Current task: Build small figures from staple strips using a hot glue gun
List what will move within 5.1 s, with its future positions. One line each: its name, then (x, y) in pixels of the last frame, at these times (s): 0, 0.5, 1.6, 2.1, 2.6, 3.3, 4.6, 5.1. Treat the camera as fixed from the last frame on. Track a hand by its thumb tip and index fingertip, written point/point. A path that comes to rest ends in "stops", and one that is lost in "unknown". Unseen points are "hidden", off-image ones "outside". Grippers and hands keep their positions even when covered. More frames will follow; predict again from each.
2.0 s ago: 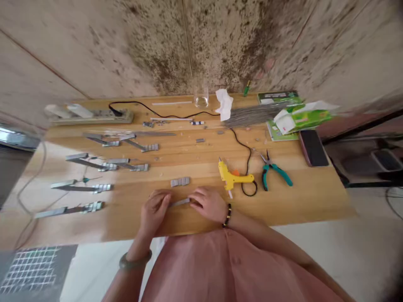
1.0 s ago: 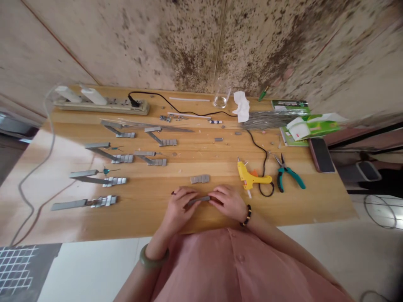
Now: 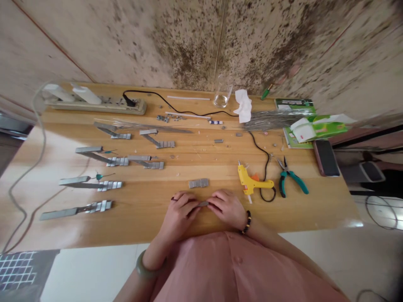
left hand: (198, 206)/(201, 205) (199, 206)/(201, 204) (199, 205)/(202, 204) (200, 205)/(202, 204) (199, 206)/(204, 201) (199, 206)/(204, 203) (196, 202)/(198, 192) (196, 202)/(195, 190)

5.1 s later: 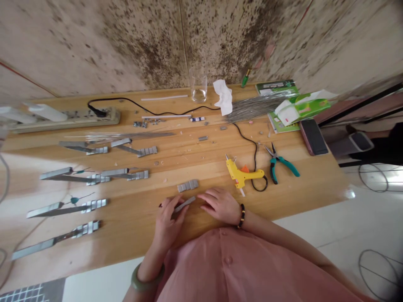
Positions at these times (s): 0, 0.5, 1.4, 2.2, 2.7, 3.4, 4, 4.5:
long staple strip: (185, 204) (188, 203) (181, 196) (169, 191) (193, 192) (148, 187) (170, 189) (171, 189)
left hand: (186, 206)/(184, 194) (186, 206)/(185, 194) (178, 203)/(178, 199) (177, 199)/(175, 191) (198, 195)/(197, 190) (159, 191)/(156, 186) (175, 192)/(174, 186) (177, 192)/(176, 186)
right hand: (201, 208)/(197, 198) (201, 207)/(197, 199) (201, 207)/(197, 196) (202, 207)/(198, 195) (204, 212)/(201, 179) (203, 206)/(198, 206) stops

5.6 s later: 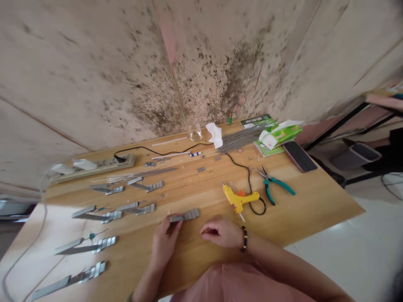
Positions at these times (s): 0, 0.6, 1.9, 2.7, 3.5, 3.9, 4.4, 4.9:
long staple strip: (177, 218) (177, 215) (179, 203) stops
short staple strip: (201, 169) (201, 169) (201, 169) (201, 169) (201, 169) (201, 169) (202, 177) (202, 187)
left hand: (180, 222)/(181, 217) (180, 221)/(180, 215) (177, 208)/(180, 204) stops
right hand: (202, 237)/(200, 236) (202, 233)/(200, 234) (221, 229)/(214, 222) (243, 217)/(239, 211) (234, 202)/(230, 198) (219, 201)/(213, 194) (201, 176)/(196, 174) (203, 192)/(199, 187)

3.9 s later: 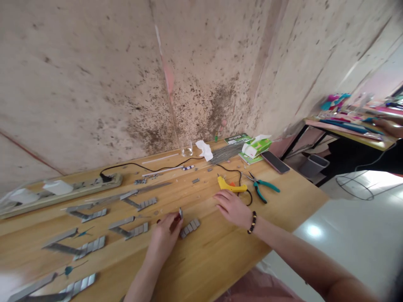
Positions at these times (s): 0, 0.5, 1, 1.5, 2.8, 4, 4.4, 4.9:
short staple strip: (196, 180) (197, 188) (199, 198) (204, 206) (198, 224) (196, 222) (193, 223) (200, 206)
left hand: (181, 219)/(181, 215) (179, 220)/(182, 215) (177, 220)/(181, 216) (178, 221)/(182, 216) (193, 227)/(196, 223) (193, 227)/(196, 222) (192, 226)/(194, 220) (183, 220)/(184, 216)
right hand: (218, 205)/(212, 199) (197, 187)/(192, 185) (201, 200)/(197, 197) (205, 209)/(203, 208) (200, 221)/(194, 224) (201, 220)/(194, 221) (197, 223)/(193, 219) (203, 211)/(199, 208)

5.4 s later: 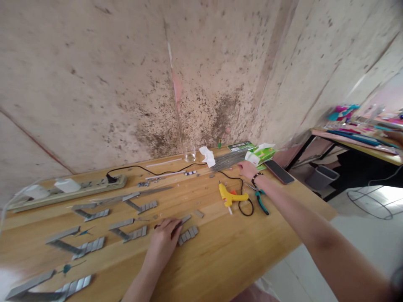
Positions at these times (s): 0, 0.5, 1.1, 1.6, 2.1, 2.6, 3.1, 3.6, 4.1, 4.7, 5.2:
tiny staple piece: hidden hidden hidden hidden hidden (219, 184) (194, 225) (191, 229) stops
left hand: (181, 224)/(183, 221) (180, 224)/(183, 222) (181, 224)/(183, 222) (180, 224)/(183, 223) (180, 225)/(183, 223) (180, 225)/(183, 222) (183, 230)/(190, 222) (187, 232)/(192, 227) (187, 232)/(192, 228) (186, 234)/(192, 230) (186, 233)/(190, 233)

